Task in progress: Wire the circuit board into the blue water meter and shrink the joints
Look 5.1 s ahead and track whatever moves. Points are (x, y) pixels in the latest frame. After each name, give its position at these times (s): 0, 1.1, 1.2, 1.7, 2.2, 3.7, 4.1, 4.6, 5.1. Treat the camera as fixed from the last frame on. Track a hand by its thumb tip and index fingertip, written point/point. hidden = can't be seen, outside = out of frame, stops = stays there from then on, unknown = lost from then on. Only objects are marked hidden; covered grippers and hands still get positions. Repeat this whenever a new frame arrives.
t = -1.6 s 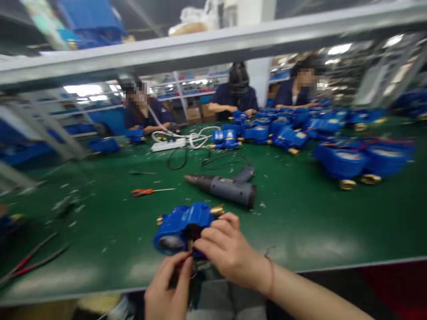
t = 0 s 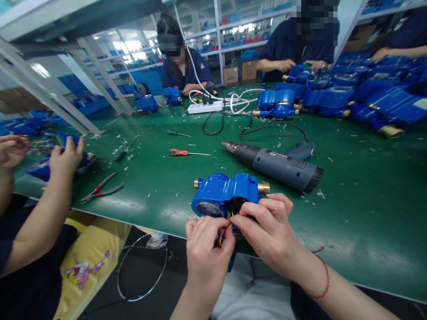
wired circuit board in blue cover: (230, 255) (228, 255) (228, 256) (229, 256) (233, 259) (233, 261) (235, 264) (233, 262) (232, 260)
left hand: (225, 223)/(230, 231) (227, 227)/(230, 233) (226, 229)/(229, 233) (229, 226)/(231, 232) (233, 238)/(232, 240) (223, 237)/(229, 244) (222, 239)/(228, 251) (222, 237)/(227, 247) (224, 233)/(225, 243)
right hand: (241, 223)/(235, 222) (238, 223)/(230, 221) (237, 223)/(231, 223) (237, 220)/(233, 222) (234, 251)/(232, 247) (235, 237)/(228, 241) (235, 237)/(230, 244) (238, 241)/(233, 245) (239, 241)/(235, 247)

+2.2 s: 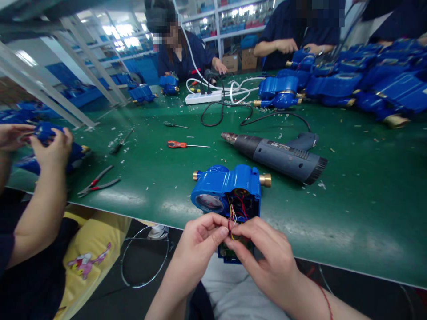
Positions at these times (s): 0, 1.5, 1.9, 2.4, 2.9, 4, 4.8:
left hand: (234, 229)/(232, 232) (224, 228)/(229, 235) (222, 231)/(228, 242) (223, 228)/(227, 238) (225, 225)/(226, 235) (224, 220)/(225, 226) (218, 215)/(219, 224)
right hand: (234, 242)/(233, 239) (236, 228)/(229, 233) (236, 229)/(231, 235) (238, 233)/(234, 236) (239, 233)/(236, 238) (237, 229)/(236, 236) (240, 226)/(231, 218)

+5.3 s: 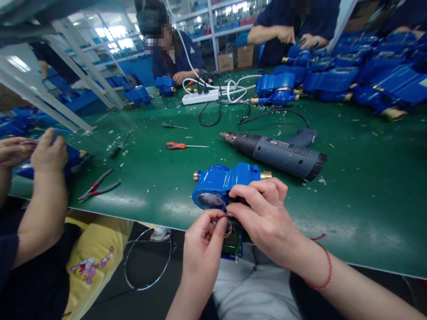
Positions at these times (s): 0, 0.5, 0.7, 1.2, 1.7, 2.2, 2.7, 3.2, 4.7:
blue water meter body: (228, 185) (228, 185) (228, 185) (228, 185) (228, 185) (228, 185) (228, 185) (227, 193) (194, 190)
wired circuit board in blue cover: (230, 245) (226, 241) (225, 243) (223, 244) (222, 244) (223, 248) (230, 260) (216, 249) (218, 234)
left hand: (227, 218)/(227, 220) (217, 216)/(217, 223) (220, 218)/(219, 226) (215, 213)/(214, 218) (214, 214)/(206, 211) (221, 220)/(210, 217) (230, 256)/(234, 247) (224, 248)/(228, 245) (223, 226)/(225, 216)
right hand: (232, 210)/(231, 212) (235, 205)/(228, 204) (227, 211)/(226, 216) (242, 211)/(236, 208) (252, 211)/(249, 215) (231, 237)/(226, 234) (238, 254)/(239, 257) (261, 221)/(264, 187) (234, 216)/(232, 217)

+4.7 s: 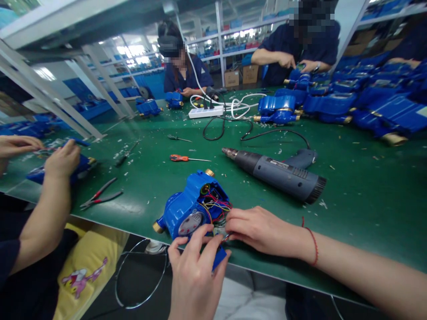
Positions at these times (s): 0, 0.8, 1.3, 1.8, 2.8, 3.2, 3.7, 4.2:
wired circuit board in blue cover: (215, 256) (212, 263) (218, 255) (214, 257) (202, 260) (202, 260) (206, 261) (207, 261)
left hand: (221, 248)/(222, 237) (219, 257)/(218, 248) (220, 252)/(225, 244) (198, 278)/(217, 277) (206, 276)/(202, 243) (212, 275)/(203, 239) (209, 268)/(205, 242) (211, 266)/(206, 241)
right hand: (231, 237)/(229, 238) (228, 240)/(230, 244) (229, 248)/(223, 243) (225, 240)/(226, 247) (226, 252)/(219, 249) (225, 239)/(227, 246) (226, 239)/(227, 244) (230, 230)/(229, 237)

